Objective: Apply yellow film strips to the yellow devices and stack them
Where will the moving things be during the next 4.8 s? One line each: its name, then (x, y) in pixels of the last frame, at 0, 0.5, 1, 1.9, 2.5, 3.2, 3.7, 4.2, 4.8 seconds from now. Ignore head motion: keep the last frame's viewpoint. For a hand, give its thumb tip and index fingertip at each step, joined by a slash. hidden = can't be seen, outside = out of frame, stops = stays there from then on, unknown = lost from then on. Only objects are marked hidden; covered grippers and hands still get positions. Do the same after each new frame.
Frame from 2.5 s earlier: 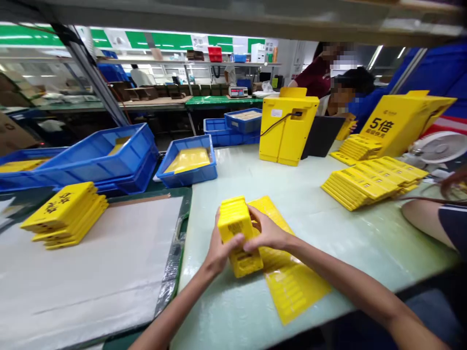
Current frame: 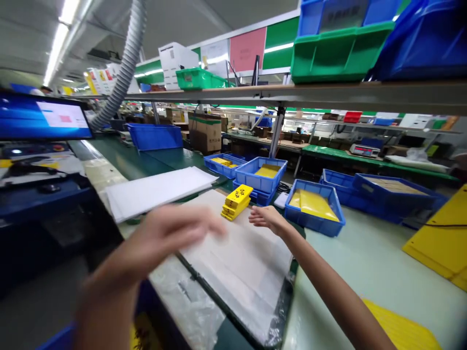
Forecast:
stack of yellow devices: (237, 202) (249, 217) (266, 239) (358, 334) (360, 336) (372, 340) (376, 343) (382, 347) outside
sheet of yellow film strips: (401, 331) (401, 331) (401, 331) (401, 331) outside outside outside outside outside
yellow film strip: hidden hidden hidden hidden hidden hidden outside outside (404, 307)

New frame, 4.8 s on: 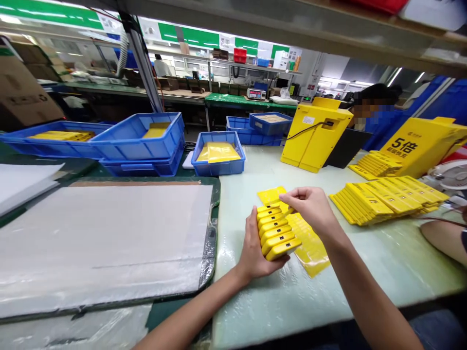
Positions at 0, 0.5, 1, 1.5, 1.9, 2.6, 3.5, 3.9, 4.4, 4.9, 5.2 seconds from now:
right hand: (278, 196)/(283, 203) (271, 200)/(276, 206) (274, 198)/(280, 204) (271, 201)/(276, 206) (277, 203)/(282, 207) (277, 207)/(282, 202) (268, 202)/(281, 211) (296, 199)/(293, 206) (313, 250)/(313, 252) (312, 251)/(315, 252) (310, 248)/(316, 252)

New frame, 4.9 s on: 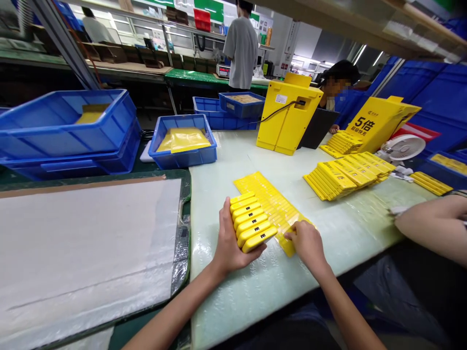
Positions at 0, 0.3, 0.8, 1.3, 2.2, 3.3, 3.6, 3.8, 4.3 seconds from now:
yellow film strip: (287, 236) (290, 235) (250, 205) (241, 209) (241, 213) hidden hidden hidden hidden
right hand: (289, 233)/(291, 233) (286, 231)/(292, 234) (255, 202)/(268, 203) (246, 202)/(256, 208) (250, 210)/(250, 203) (287, 186)/(280, 186) (301, 215)/(294, 217) (293, 217)/(292, 217) (289, 219)/(293, 220)

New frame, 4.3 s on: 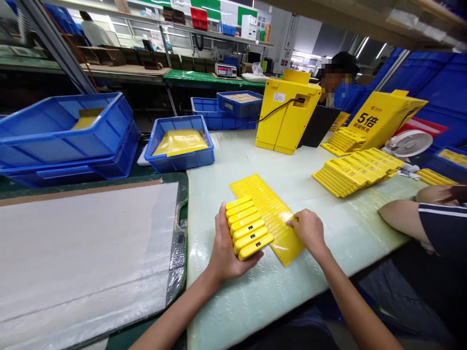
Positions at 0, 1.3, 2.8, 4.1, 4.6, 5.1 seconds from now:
yellow film strip: (287, 222) (245, 233) hidden hidden hidden hidden
yellow film strip: hidden hidden hidden (283, 235) (252, 251) (251, 251)
right hand: (290, 222)/(294, 223) (253, 224)/(262, 233) (257, 227)/(261, 209) (290, 238)/(290, 234) (260, 239)/(268, 239) (258, 238)/(268, 237)

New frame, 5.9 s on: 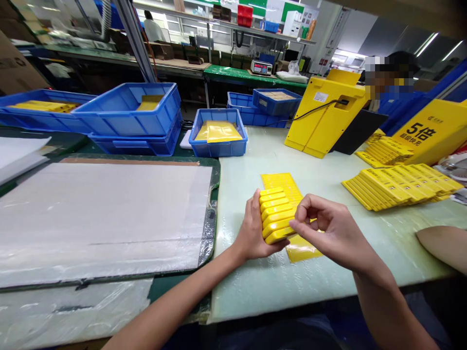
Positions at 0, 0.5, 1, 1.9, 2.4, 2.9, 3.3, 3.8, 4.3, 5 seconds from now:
yellow film strip: (282, 232) (300, 231) (284, 231) (280, 233) hidden hidden hidden hidden hidden hidden
right hand: (289, 224)/(301, 227) (307, 222)/(327, 234) (290, 228)/(307, 228) (289, 224)/(321, 229) (303, 205)/(307, 213) (275, 217)/(273, 227) (275, 220)/(275, 225) (268, 213)/(272, 220) (277, 213)/(277, 216) (300, 195)/(303, 201)

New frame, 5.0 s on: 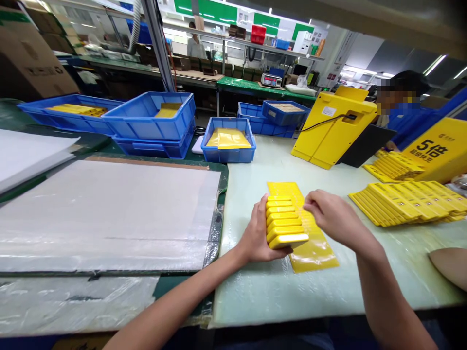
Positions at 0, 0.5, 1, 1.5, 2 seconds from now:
left hand: (292, 255)/(266, 196) (292, 256)/(266, 196) (291, 255)/(265, 196) (290, 254)/(265, 196) (289, 266)/(265, 200)
right hand: (307, 204)/(309, 210) (294, 205)/(296, 210) (285, 199)/(286, 204) (279, 195)/(281, 199) (258, 144)/(260, 148)

